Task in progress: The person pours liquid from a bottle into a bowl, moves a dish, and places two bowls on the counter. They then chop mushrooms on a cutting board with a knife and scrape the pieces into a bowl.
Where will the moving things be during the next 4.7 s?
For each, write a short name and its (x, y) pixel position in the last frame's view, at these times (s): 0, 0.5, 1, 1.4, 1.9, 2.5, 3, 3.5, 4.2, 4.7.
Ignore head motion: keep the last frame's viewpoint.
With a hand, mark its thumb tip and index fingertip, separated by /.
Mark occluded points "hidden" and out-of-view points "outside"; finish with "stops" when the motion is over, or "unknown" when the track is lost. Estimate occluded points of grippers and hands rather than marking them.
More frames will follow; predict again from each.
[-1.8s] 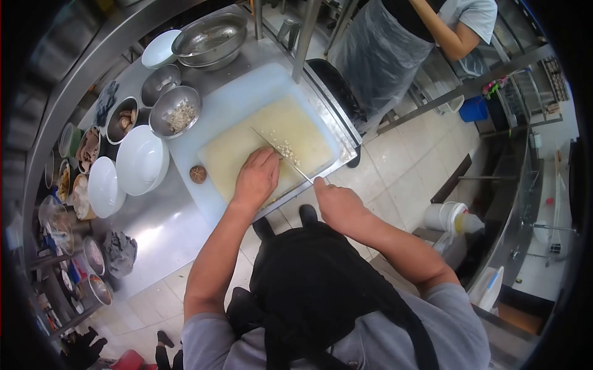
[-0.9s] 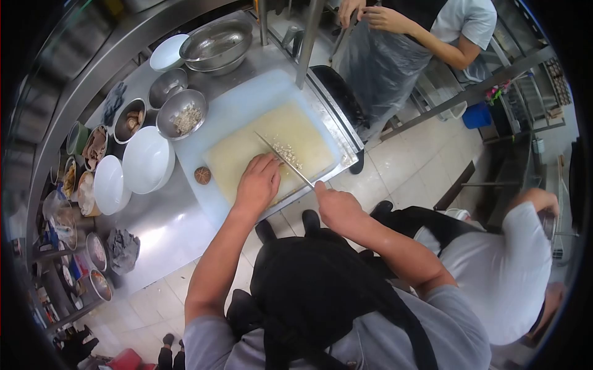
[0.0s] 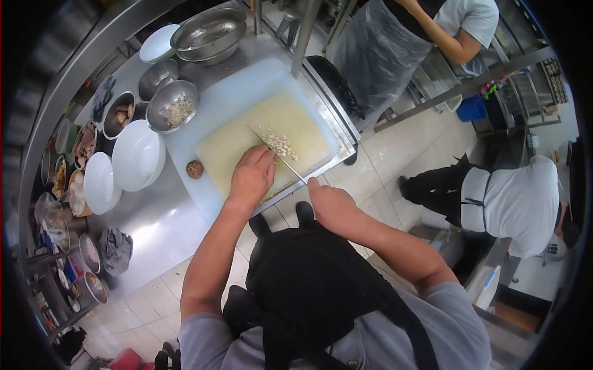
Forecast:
right hand: (325, 203)/(322, 193) (329, 204)/(326, 191) (333, 208)/(330, 196) (332, 207)/(329, 195) (329, 205)/(325, 194) (334, 208)/(329, 197) (332, 207)/(327, 196) (328, 200)/(322, 192) (329, 202)/(324, 191) (327, 193)/(316, 178)

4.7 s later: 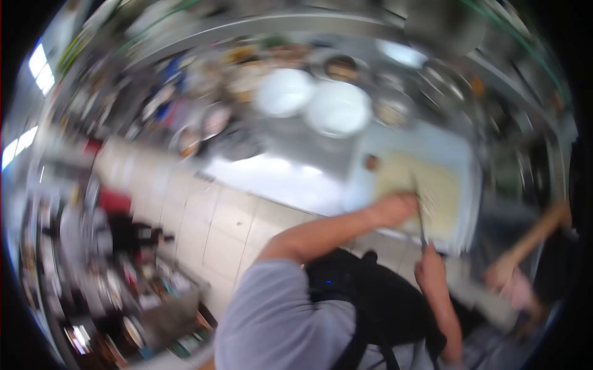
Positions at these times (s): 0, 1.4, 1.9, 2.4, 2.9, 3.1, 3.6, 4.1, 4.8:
chef's knife with yellow handle: (423, 231) (420, 233) (422, 234) (420, 241) (417, 239) (419, 234) (415, 241) (412, 231) (411, 233)
right hand: (425, 262)/(428, 247) (421, 267)/(425, 257) (422, 268)/(427, 258) (421, 273)/(425, 263) (417, 271)/(421, 261) (419, 271)/(423, 261) (415, 272)/(419, 263) (412, 267)/(416, 258) (412, 267)/(415, 259)

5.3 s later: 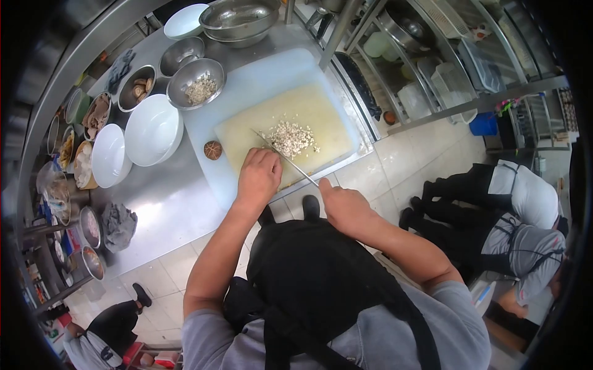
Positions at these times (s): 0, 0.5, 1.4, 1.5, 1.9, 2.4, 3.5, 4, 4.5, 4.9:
left hand: (276, 161)/(276, 160) (267, 166)/(265, 156) (267, 168)/(266, 160) (269, 164)/(267, 159) (271, 159)/(269, 161) (270, 162)/(267, 162) (264, 163)/(262, 164) (262, 163)/(262, 162) (261, 164)/(260, 163) (261, 162)/(257, 154)

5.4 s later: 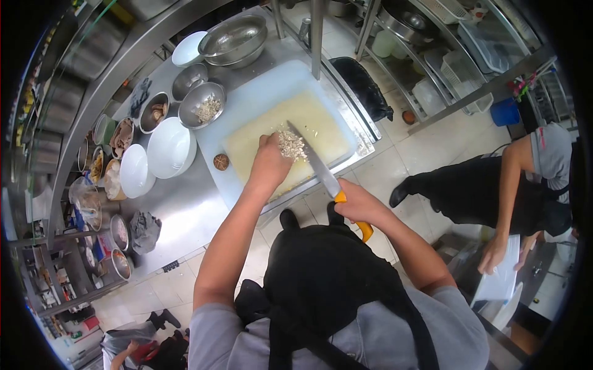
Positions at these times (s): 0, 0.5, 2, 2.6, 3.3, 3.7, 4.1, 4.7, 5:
chef's knife with yellow handle: (322, 172) (320, 171) (233, 117) (251, 119) (348, 174) (317, 170) (299, 176) (298, 182) (293, 171)
chopped mushroom pieces: (290, 145) (293, 139) (204, 110) (210, 114) (218, 118) (218, 118) (274, 153) (271, 162) (263, 148)
left hand: (288, 159)/(276, 133) (296, 149)/(286, 128) (217, 129)/(216, 126) (238, 134)/(216, 98) (259, 138)/(262, 127) (270, 131)/(282, 122) (260, 152)/(267, 142) (271, 170)/(265, 152) (258, 154)/(255, 138)
right hand: (340, 204)/(335, 191) (336, 201)/(334, 186) (245, 137)/(246, 125) (265, 136)/(261, 118) (361, 207)/(356, 194) (329, 198)/(324, 185) (313, 204)/(310, 189) (316, 207)/(308, 195) (310, 196)/(300, 180)

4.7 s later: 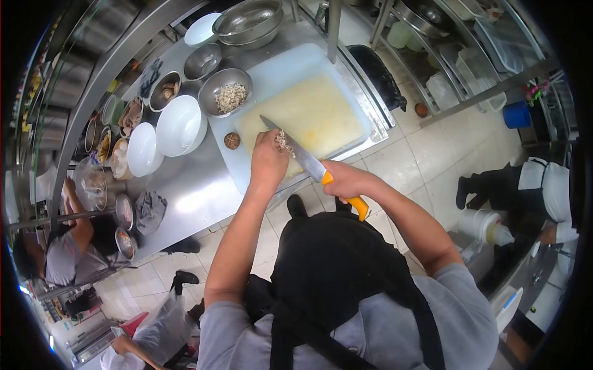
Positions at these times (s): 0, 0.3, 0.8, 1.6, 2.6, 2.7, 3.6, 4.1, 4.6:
chef's knife with yellow handle: (310, 164) (306, 151) (245, 100) (269, 100) (340, 141) (342, 143) (350, 147) stops
brown shiitake mushroom cap: (232, 141) (232, 141) (232, 141) (232, 141) (234, 140) (231, 140) (302, 126) stops
chopped mushroom pieces: (284, 142) (277, 127) (231, 90) (231, 96) stops
left hand: (283, 150)/(278, 132) (271, 133)/(269, 117) (223, 85)/(219, 74) (219, 82)/(216, 85) (235, 146)/(228, 132) (237, 146)/(229, 130) (280, 150)/(280, 146) (228, 96)/(226, 82) (214, 81)/(217, 79)
right hand: (328, 189)/(319, 177) (323, 177)/(313, 161) (255, 123)/(258, 109) (286, 122)/(283, 102) (362, 166)/(361, 151) (363, 170)/(362, 156) (357, 171)/(358, 168) stops

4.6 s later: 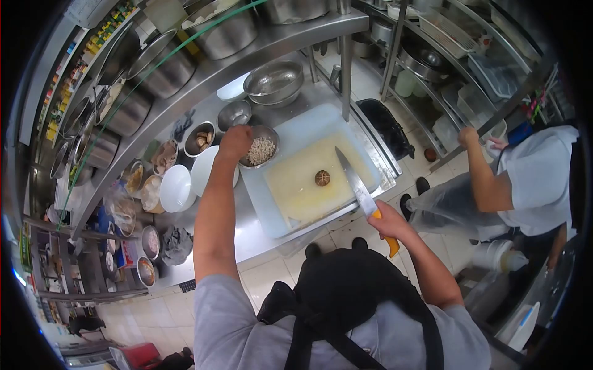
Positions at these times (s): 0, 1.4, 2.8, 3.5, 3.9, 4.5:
chef's knife with yellow handle: (363, 195) (361, 204) (339, 195) (339, 197) (333, 195) (333, 199)
left hand: (247, 136)/(249, 134) (321, 185)/(325, 176) (322, 191)/(322, 179) stops
right hand: (369, 218)/(370, 213) (372, 218)/(363, 195) (345, 205)/(339, 184) (346, 207)/(341, 185) (345, 212)/(338, 187) (351, 220)/(340, 194)

